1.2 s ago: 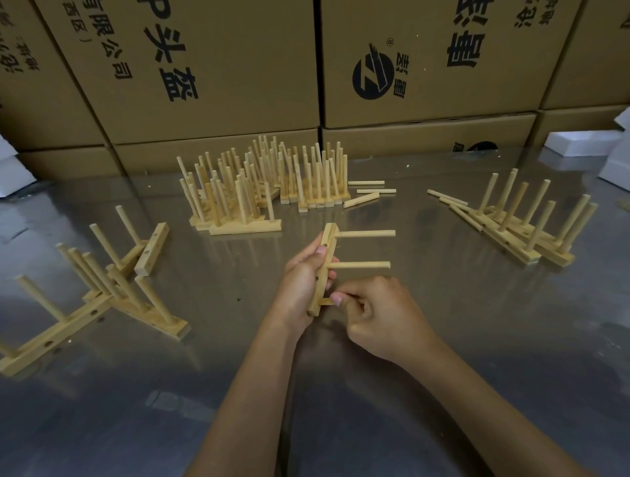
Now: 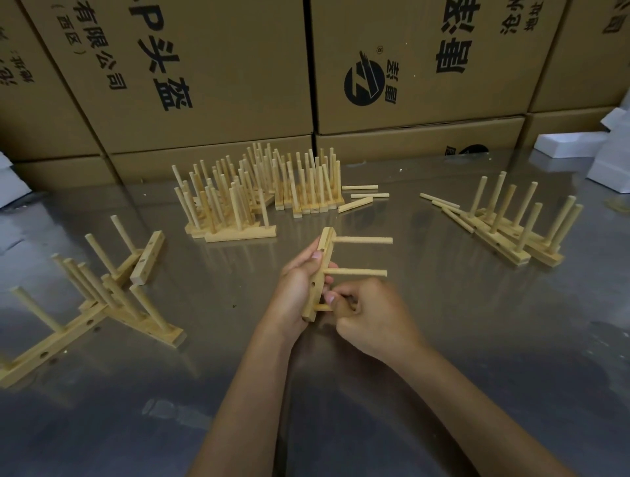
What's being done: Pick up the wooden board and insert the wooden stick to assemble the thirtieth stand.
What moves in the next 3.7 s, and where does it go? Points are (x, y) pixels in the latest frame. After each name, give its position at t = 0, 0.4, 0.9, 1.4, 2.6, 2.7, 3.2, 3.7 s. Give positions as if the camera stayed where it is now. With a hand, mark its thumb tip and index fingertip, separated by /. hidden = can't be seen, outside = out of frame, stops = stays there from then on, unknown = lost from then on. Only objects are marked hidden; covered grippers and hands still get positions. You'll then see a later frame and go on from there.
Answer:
wooden board with two pegs: (319, 273) (289, 267) (298, 265) (297, 273) (292, 274) (291, 273) (285, 257) (253, 239)
darker wooden stick: (341, 308) (326, 278) (337, 272) (333, 278) (329, 277) (328, 276) (324, 251) (279, 214)
left hand: (320, 256)/(328, 236) (284, 251)/(283, 233) (290, 249)/(292, 232) (288, 258)/(297, 245) (281, 260)/(288, 250) (282, 259)/(288, 246) (274, 253)/(265, 236) (271, 257)/(246, 236)
right hand: (335, 295)/(330, 312) (343, 253)/(348, 262) (321, 265)/(322, 272) (321, 274)/(319, 287) (314, 276)/(313, 287) (313, 276)/(310, 287) (304, 286)/(310, 293) (287, 232)/(288, 225)

